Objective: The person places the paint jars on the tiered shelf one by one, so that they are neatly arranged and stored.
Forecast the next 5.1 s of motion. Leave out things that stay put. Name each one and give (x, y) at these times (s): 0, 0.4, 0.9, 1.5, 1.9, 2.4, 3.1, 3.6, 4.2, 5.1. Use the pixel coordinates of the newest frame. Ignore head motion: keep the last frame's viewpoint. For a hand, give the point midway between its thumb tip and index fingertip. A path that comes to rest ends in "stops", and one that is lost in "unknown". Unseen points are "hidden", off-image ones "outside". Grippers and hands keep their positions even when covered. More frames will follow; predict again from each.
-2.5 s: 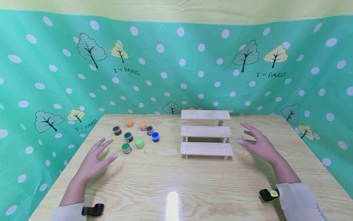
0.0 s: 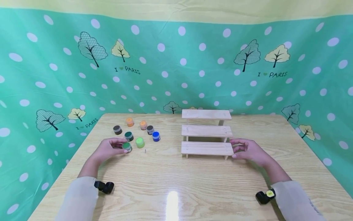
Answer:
green paint jar: (127, 147) (127, 147) (131, 142) (138, 142) (144, 142) (155, 141) (171, 131) (178, 125) (185, 121) (190, 113)
left hand: (124, 147) (124, 147) (128, 142) (135, 141) (141, 141) (153, 141) (170, 131) (177, 125) (184, 120) (189, 112)

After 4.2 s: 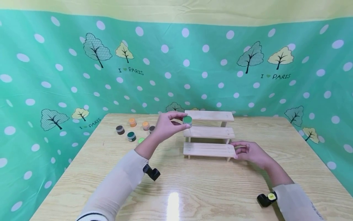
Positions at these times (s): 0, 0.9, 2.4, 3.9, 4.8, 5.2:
green paint jar: (188, 122) (192, 114) (195, 111) stops
left hand: (187, 121) (192, 113) (194, 109) (182, 116) (169, 124) (158, 128)

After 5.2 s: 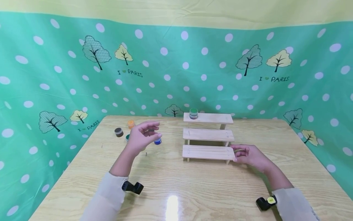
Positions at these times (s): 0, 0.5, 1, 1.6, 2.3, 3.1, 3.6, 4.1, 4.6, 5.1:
lime green paint jar: (141, 145) (141, 145) (141, 145) (141, 145) (141, 145) (142, 145) (146, 141) (151, 139) (157, 138) (165, 135)
left hand: (157, 130) (146, 135) (139, 138) (135, 142) (137, 144) (138, 144) (142, 140) (148, 139) (154, 137) (162, 135)

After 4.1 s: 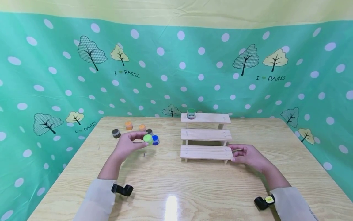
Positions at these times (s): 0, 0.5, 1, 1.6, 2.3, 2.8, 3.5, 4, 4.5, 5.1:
lime green paint jar: (148, 140) (154, 139) (162, 136) (170, 132) (185, 128) (195, 124) (204, 118) (206, 117) (208, 116) (208, 114)
left hand: (145, 140) (151, 138) (159, 135) (168, 132) (183, 128) (194, 124) (203, 118) (204, 118) (206, 115) (206, 115)

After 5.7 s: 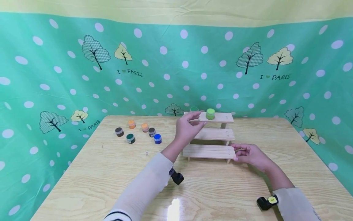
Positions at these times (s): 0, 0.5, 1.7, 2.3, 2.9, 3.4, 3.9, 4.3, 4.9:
left hand: (202, 118) (197, 124) (164, 130) (150, 134) (133, 136) (127, 136) (125, 137) (127, 138) (128, 139)

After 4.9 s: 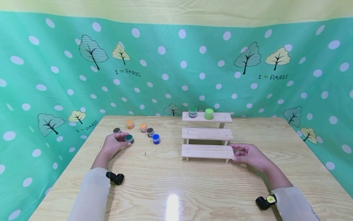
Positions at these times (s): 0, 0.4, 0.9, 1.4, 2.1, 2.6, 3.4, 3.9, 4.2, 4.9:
dark green paint jar: (129, 139) (130, 139) (134, 138) (138, 136) (150, 131) (161, 129) (183, 127) (200, 123) (208, 121) (224, 119)
left hand: (126, 139) (128, 140) (131, 138) (136, 137) (147, 132) (159, 130) (181, 128) (199, 123) (208, 122) (223, 120)

